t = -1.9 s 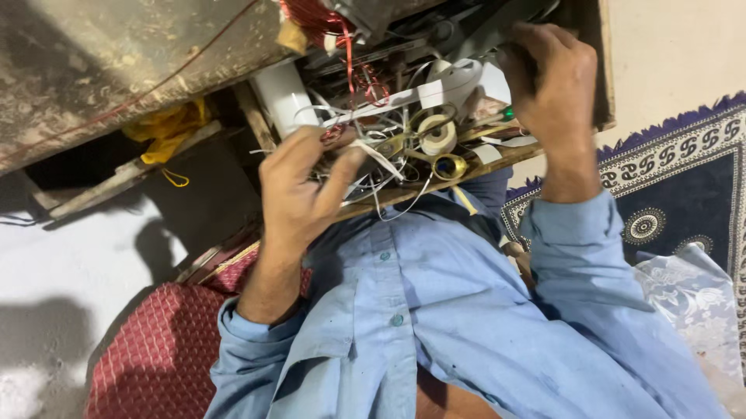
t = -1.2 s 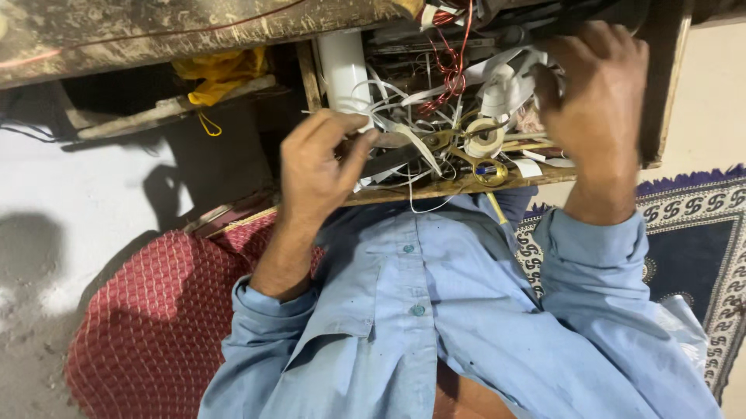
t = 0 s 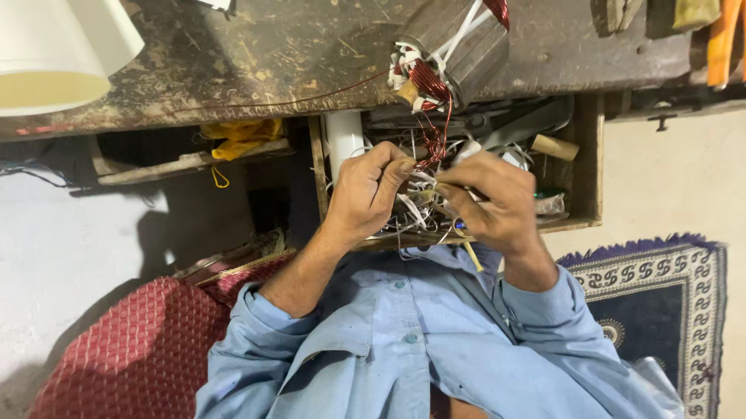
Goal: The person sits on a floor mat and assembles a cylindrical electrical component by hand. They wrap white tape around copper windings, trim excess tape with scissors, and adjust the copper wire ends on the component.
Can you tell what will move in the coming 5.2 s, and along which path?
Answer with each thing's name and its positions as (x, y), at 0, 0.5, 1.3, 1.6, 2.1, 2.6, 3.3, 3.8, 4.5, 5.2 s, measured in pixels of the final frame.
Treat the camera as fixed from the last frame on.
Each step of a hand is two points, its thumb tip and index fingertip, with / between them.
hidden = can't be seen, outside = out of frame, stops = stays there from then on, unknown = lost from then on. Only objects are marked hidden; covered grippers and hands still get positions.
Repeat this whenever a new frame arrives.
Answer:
cylindrical rotor with copper windings: (452, 49) (452, 49) (479, 46) (481, 49) (482, 48) (483, 39) (481, 38) (480, 38) (448, 60) (447, 52)
white cloth tape strip: (449, 169) (496, 101) (513, 126) (518, 139) (503, 140) (499, 136) (496, 123) (501, 129) (467, 68) (491, 134)
left hand: (411, 162)/(406, 169) (419, 130)/(405, 118) (437, 70)/(436, 61) (443, 63)/(440, 54) (435, 78)/(428, 73) (463, 71)/(448, 60) (448, 66)/(484, 47) (447, 57)/(466, 33) (416, 149)/(424, 129) (431, 115)/(438, 72)
right hand: (440, 186)/(443, 175) (517, 109)/(536, 104) (542, 117)/(552, 120) (551, 138)/(565, 133) (532, 142)/(543, 138) (526, 138)/(536, 137) (523, 132)/(536, 129) (527, 99)/(537, 99) (496, 103)/(486, 93) (495, 98)/(471, 90)

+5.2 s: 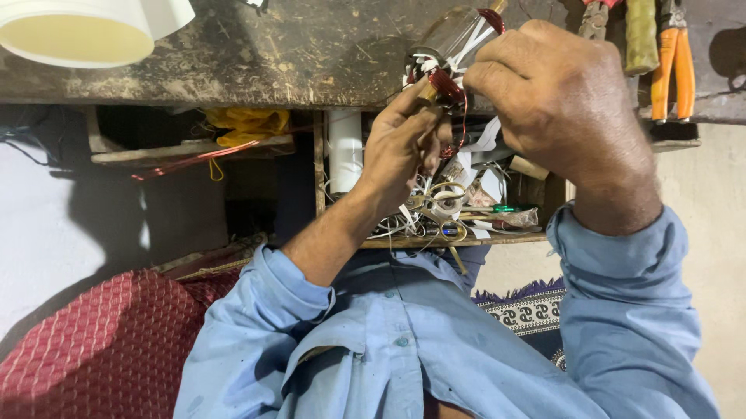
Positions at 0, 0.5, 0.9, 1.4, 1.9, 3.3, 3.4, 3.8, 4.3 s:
white cloth tape strip: (480, 137) (472, 137) (426, 143) (461, 145) (481, 143) (470, 134) (467, 137) (467, 130) (467, 118)
left hand: (433, 112)/(440, 78) (444, 103)/(455, 104) (395, 200)/(394, 201) (412, 240)/(416, 231) (451, 171)/(452, 150) (442, 166)/(435, 193) (441, 164)/(438, 195) (432, 164)/(439, 171) (433, 128)/(446, 111)
right hand: (495, 88)/(477, 78) (468, 91)/(463, 79) (510, 121)/(515, 80) (444, 252)/(438, 225) (523, 166)/(526, 164) (461, 194)/(466, 170) (458, 189)/(466, 168) (469, 173)/(466, 151) (511, 109)/(508, 101)

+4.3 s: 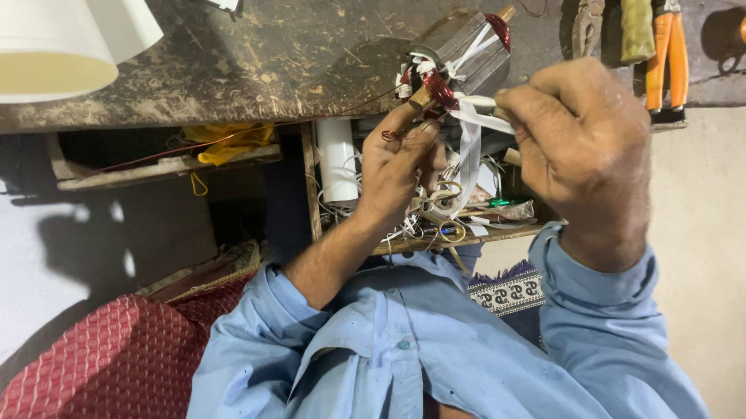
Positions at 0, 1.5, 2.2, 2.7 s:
cylindrical rotor with copper windings: (459, 63) (439, 65) (450, 59) (456, 65)
white cloth tape strip: (471, 121) (463, 136) (463, 139) (441, 136)
left hand: (430, 128)/(441, 108) (440, 104)/(462, 103) (434, 115)/(439, 120) (400, 176)/(403, 165)
right hand: (517, 110)/(514, 103) (483, 78)/(485, 69) (472, 100)/(468, 68) (447, 151)/(460, 136)

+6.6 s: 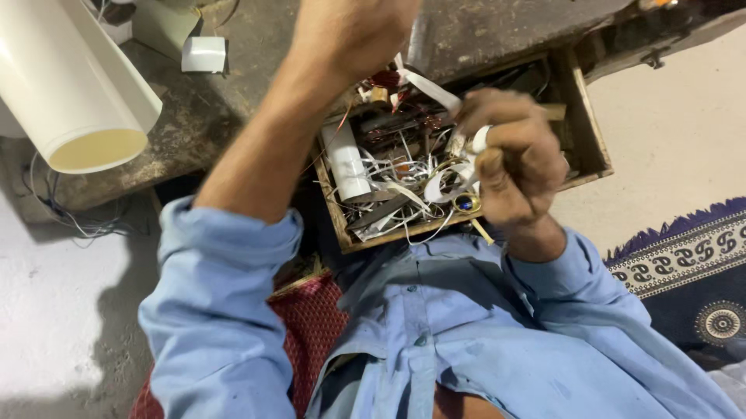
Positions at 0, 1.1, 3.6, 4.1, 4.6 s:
cylindrical rotor with copper windings: (387, 70) (385, 50) stops
white cloth tape strip: (434, 91) (393, 154) (414, 101) (418, 103) (395, 98)
left hand: outside/(393, 13) (416, 124)/(394, 112) (459, 181)/(438, 174) (458, 187)/(436, 181) (425, 194)/(431, 172)
right hand: (480, 166)/(478, 152) (407, 112)/(405, 91) outside/(422, 9) unknown

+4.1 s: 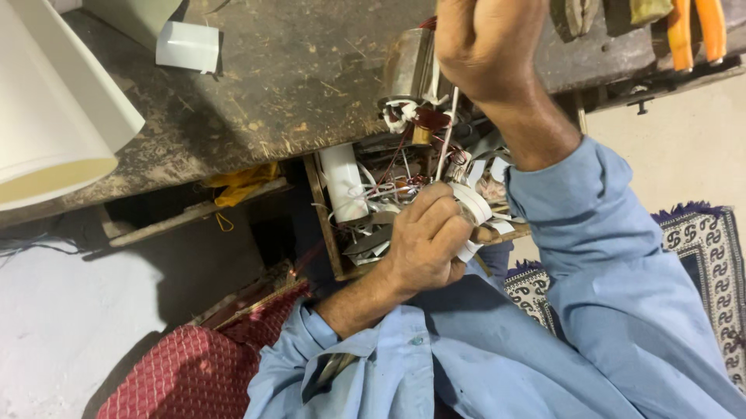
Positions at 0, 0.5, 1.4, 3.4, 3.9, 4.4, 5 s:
white cloth tape strip: (448, 137) (432, 134) (440, 155) (445, 105) (437, 112) (386, 160) (455, 230)
left hand: (481, 231)/(462, 225) (451, 239)/(464, 220) (456, 215)/(481, 201) (476, 206)/(466, 199) (469, 217)/(450, 210) (360, 164)/(381, 166) (408, 208)/(399, 204)

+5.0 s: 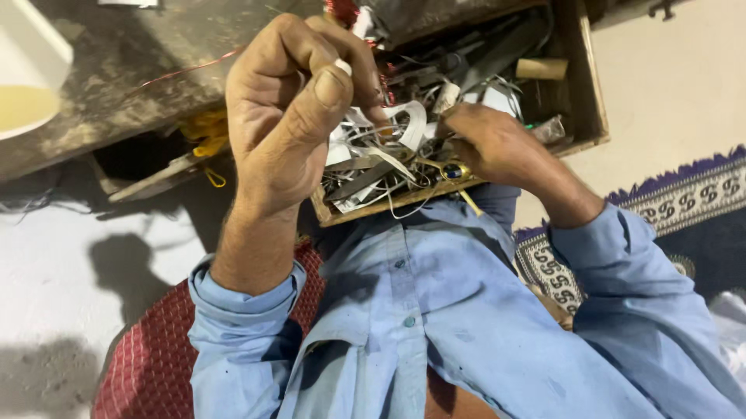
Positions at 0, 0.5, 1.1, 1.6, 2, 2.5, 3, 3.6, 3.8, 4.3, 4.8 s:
white cloth tape strip: (390, 116) (367, 99) (356, 92) (352, 57) (342, 55) (413, 90) (411, 83) (418, 82) (405, 81) (394, 127) (362, 131)
large brass-handled scissors: (390, 169) (383, 155) (389, 138) (404, 111) (449, 140) (382, 158) (388, 99) (394, 93) (389, 113) (570, 90) (477, 90)
left hand: (324, 85)/(328, 94) (329, 115)/(319, 103) (327, 125)/(311, 120) (324, 42)/(295, 6) outside outside (347, 26)/(341, 4) (348, 22)/(350, 9) outside (377, 188)/(381, 163) (336, 87)/(314, 44)
right hand: (456, 145)/(445, 132) (456, 162)/(449, 159) (455, 158)/(433, 142) (488, 144)/(490, 127) (532, 207)/(505, 154) (447, 195)/(387, 208) (431, 163)/(374, 180) (420, 171)/(387, 188) (404, 188)/(382, 203) (512, 162)/(524, 115) (558, 112)/(556, 73)

